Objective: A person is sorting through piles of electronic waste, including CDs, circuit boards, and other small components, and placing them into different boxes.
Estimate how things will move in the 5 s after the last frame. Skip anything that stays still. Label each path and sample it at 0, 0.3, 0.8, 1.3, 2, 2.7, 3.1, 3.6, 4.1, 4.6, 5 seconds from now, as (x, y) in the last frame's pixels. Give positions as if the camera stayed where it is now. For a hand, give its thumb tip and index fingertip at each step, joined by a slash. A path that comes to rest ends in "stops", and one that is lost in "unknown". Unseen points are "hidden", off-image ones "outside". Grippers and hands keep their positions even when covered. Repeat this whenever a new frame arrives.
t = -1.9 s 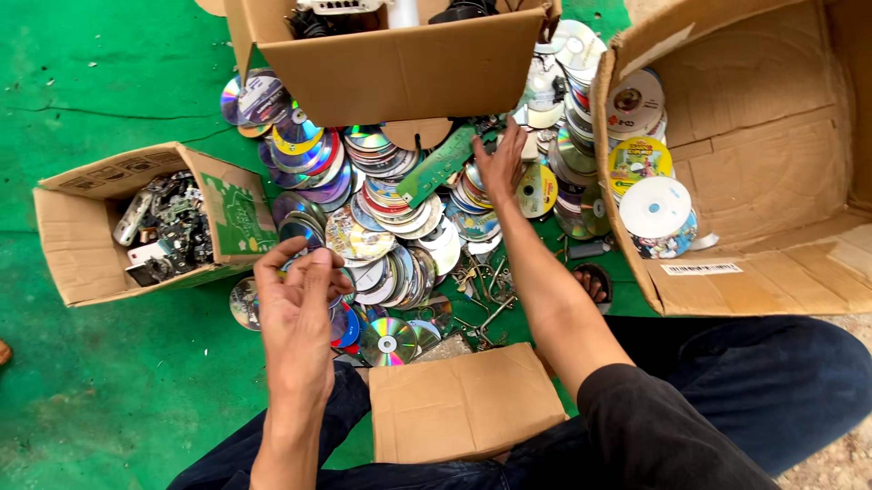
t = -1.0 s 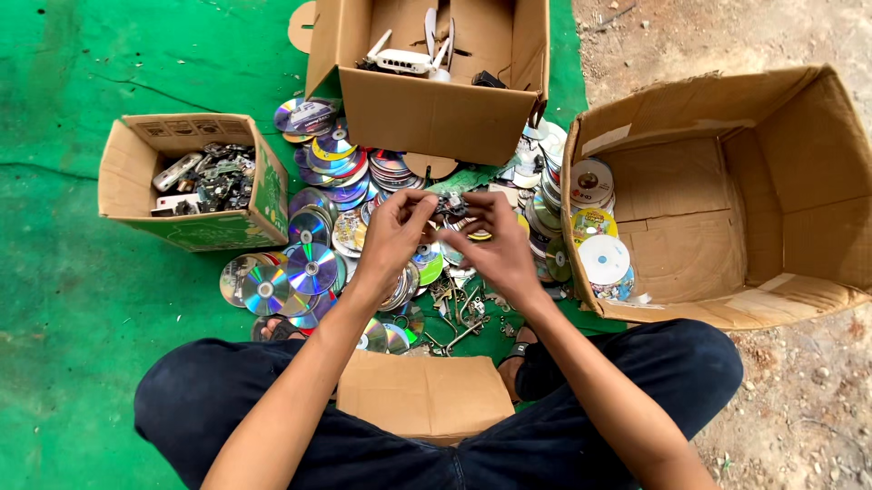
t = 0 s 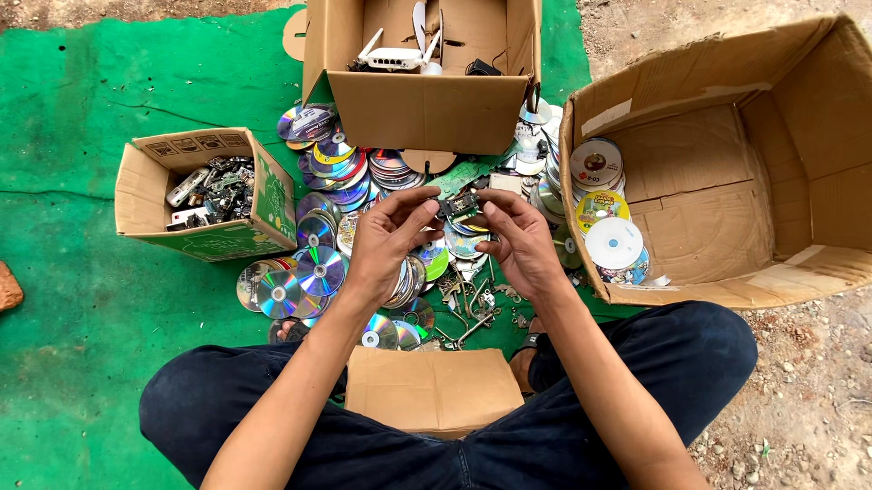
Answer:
small dark circuit board: (459, 207) (458, 209) (452, 213) (436, 211) (417, 209) (228, 180) hidden hidden hidden hidden hidden
white network switch: (505, 184) (505, 184) (505, 184) (505, 184) (505, 184) (505, 184) (505, 184) (505, 184) (507, 184) (467, 193) (465, 177)
left hand: (435, 205)/(435, 189) (436, 205)/(435, 190) (432, 208)/(431, 191) (414, 209)/(414, 194) (388, 202)/(395, 197) (277, 182)/(289, 185) (308, 187)/(308, 186) (386, 197)/(378, 195) (407, 199)/(402, 197) (412, 189)/(400, 184) (465, 212)/(441, 155)
right hand: (487, 209)/(481, 192) (482, 212)/(477, 193) (473, 218)/(466, 192) (459, 221)/(453, 192) (436, 217)/(432, 191) (217, 184)/(245, 178) (351, 251)/(350, 244) (491, 275)/(491, 274) (518, 209)/(525, 176) (471, 212)/(485, 191) (462, 223)/(463, 168)

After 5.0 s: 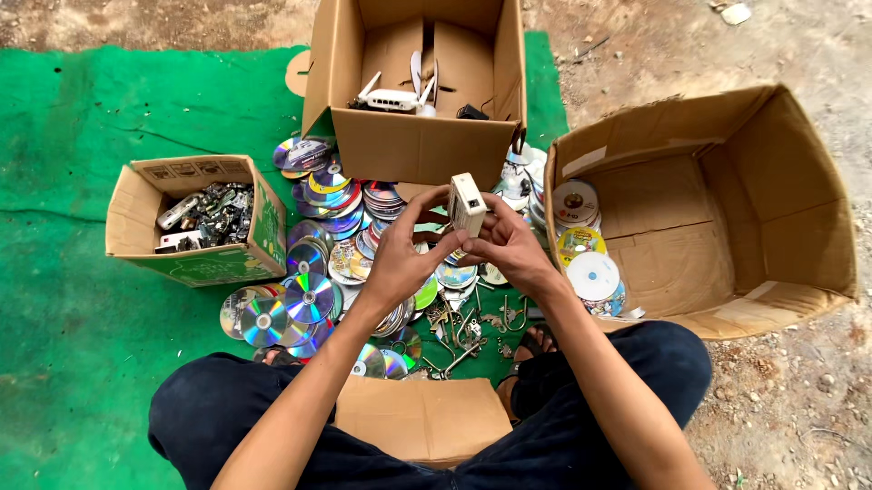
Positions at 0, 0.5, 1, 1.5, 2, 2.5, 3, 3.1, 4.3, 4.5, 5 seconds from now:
white network switch: (467, 204) (450, 214) (445, 208) (447, 215) (431, 221) (426, 178) (444, 104) (444, 120) (427, 107) stops
long green circuit board: (439, 216) (439, 216) (439, 216) (439, 216) (439, 216) (439, 216) (439, 216) (439, 216) (448, 229) (421, 246) (369, 167)
left hand: (468, 235)/(447, 185) (458, 247)/(440, 187) (452, 237)/(440, 181) (435, 229)/(432, 198) (420, 240)/(413, 203) (402, 210)/(381, 170) (392, 206)/(380, 189) (389, 211)/(375, 198) (362, 182)/(343, 162) (350, 179)/(332, 165) (270, 164)/(277, 162)
right hand: (461, 247)/(462, 197) (440, 250)/(451, 199) (469, 221)/(457, 183) (466, 228)/(471, 201) (451, 239)/(457, 204) (440, 192)/(447, 164) (451, 102)/(459, 104) (452, 119)/(460, 119) (426, 247)/(432, 253) (414, 266)/(420, 270) (489, 183)/(488, 161)

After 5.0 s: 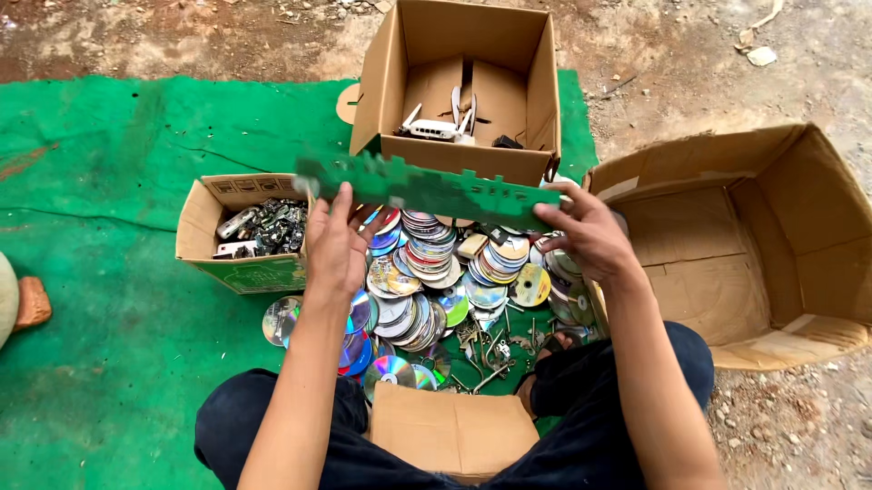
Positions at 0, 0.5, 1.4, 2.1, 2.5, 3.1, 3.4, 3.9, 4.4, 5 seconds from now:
long green circuit board: (433, 192) (455, 188) (484, 193) (477, 201) (477, 202) (481, 201) (486, 139) (470, 137) (480, 130) (480, 130)
yellowed network switch: (471, 245) (471, 245) (471, 245) (471, 245) (471, 245) (471, 245) (471, 245) (471, 245) (471, 245) (475, 224)
left hand: (345, 187)/(348, 186) (337, 189)/(345, 186) (405, 205)/(399, 208) (432, 214)/(426, 216) (434, 214)/(426, 219) (438, 213)/(431, 219) (432, 210)/(435, 205) (409, 225)/(411, 220) (410, 226)/(415, 223) (407, 203)/(404, 198)
right hand: (539, 210)/(537, 190) (578, 187)/(575, 186) (553, 204)/(559, 213) (519, 213)/(525, 218) (520, 211)/(528, 224) (513, 210)/(524, 217) (511, 145)/(518, 151) (482, 136)/(485, 145) (494, 207)/(502, 220) (482, 232)/(490, 235)

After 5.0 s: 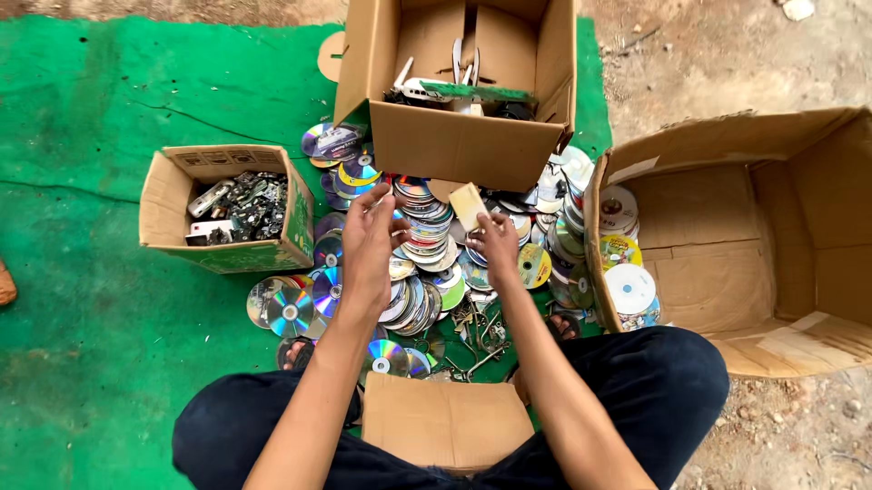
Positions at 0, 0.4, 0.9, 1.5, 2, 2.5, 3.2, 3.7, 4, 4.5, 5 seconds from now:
yellowed network switch: (469, 207) (474, 234) (477, 222) (482, 222) (481, 224) (483, 222) (477, 221) (476, 221) (483, 227) (479, 215) (512, 85)
left hand: (389, 198)/(387, 188) (432, 224)/(444, 212) (437, 233)/(444, 209) (438, 228)/(447, 213) (438, 230)/(448, 218) (439, 229)/(447, 223) (444, 229)/(445, 200) (445, 233)/(440, 196) (449, 239)/(449, 202) (448, 227)/(440, 202) (434, 216)/(431, 203)
right hand: (476, 216)/(485, 217) (500, 235)/(500, 212) (516, 232)/(498, 210) (520, 232)/(498, 235) (521, 233)/(496, 236) (520, 233)/(502, 235) (520, 238)/(503, 211) (508, 243)/(506, 206) (513, 244)/(511, 206) (501, 218)/(494, 205) (525, 86)/(537, 78)

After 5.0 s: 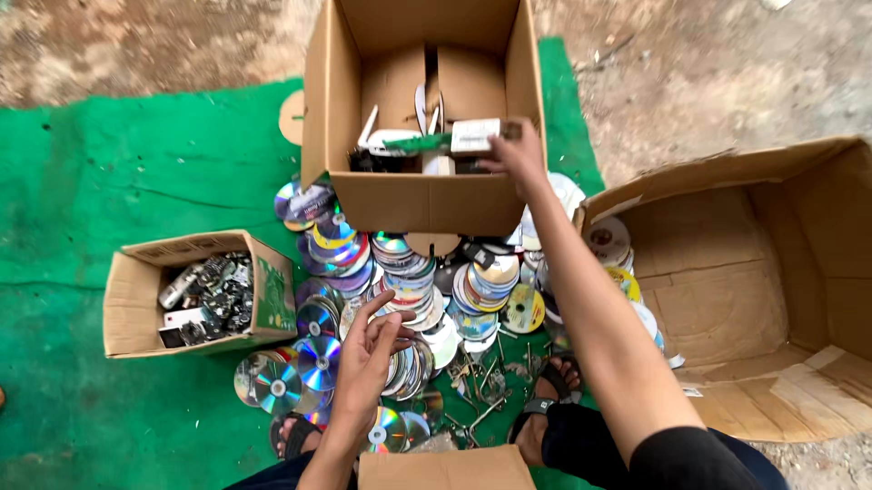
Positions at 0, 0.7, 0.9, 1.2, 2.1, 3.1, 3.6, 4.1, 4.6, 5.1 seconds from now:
black keypad phone: (478, 253) (478, 253) (479, 258) (476, 255) (456, 357) (460, 336) (457, 355) (457, 340) (432, 348) (432, 370)
left hand: (394, 317)/(394, 293) (401, 307)/(400, 291) (394, 314)/(392, 294) (377, 327)/(373, 302) (410, 357)/(412, 320) (420, 363)/(417, 330) (410, 366)/(412, 330) (404, 367)/(404, 316) (405, 365)/(383, 306) (405, 363)/(405, 319)
right hand: (490, 135)/(502, 124) (473, 242)/(502, 236) (476, 269)/(494, 258) (470, 272)/(492, 252) (484, 386)/(491, 312) (492, 346)/(489, 311) (494, 365)/(487, 327) (510, 353)/(505, 305) (464, 390)/(465, 339) (424, 436)/(419, 396)

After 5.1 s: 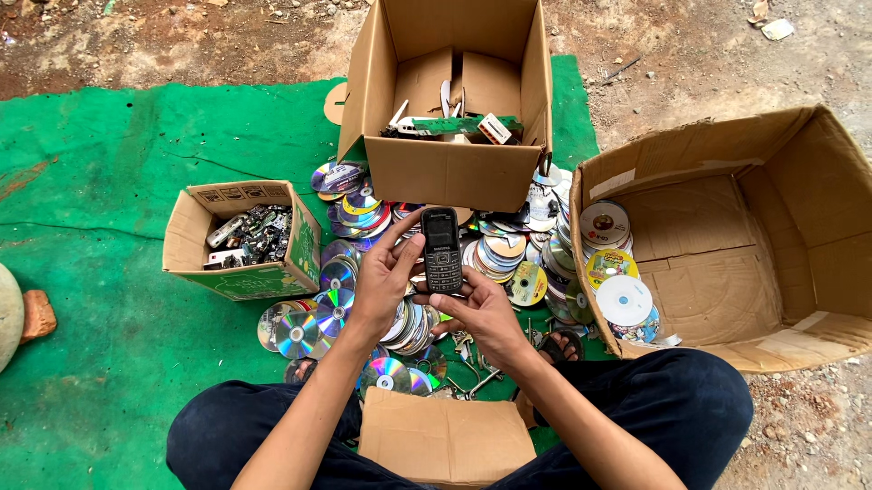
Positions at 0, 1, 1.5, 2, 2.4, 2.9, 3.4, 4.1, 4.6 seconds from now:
black keypad phone: (441, 250) (482, 206) (491, 123) (492, 136) (492, 136) hidden hidden hidden hidden
black touchscreen smartphone: hidden hidden hidden hidden (510, 225) (488, 237) (465, 220) (467, 221) (458, 225)
left hand: (420, 241)/(423, 211) (432, 242)/(415, 211) (409, 226)/(400, 214) (413, 234)/(405, 223) (414, 231)/(406, 218) (413, 234)/(400, 221) (422, 227)/(426, 212) (425, 233)/(424, 214) (418, 237)/(417, 211)
right hand: (431, 300)/(430, 273) (508, 205)/(502, 198) (505, 116)/(511, 115) (532, 212)/(541, 214) (516, 220)/(533, 228) (507, 246)/(517, 248) (499, 236)/(513, 234) (498, 239)/(508, 232) (491, 246)/(507, 198)

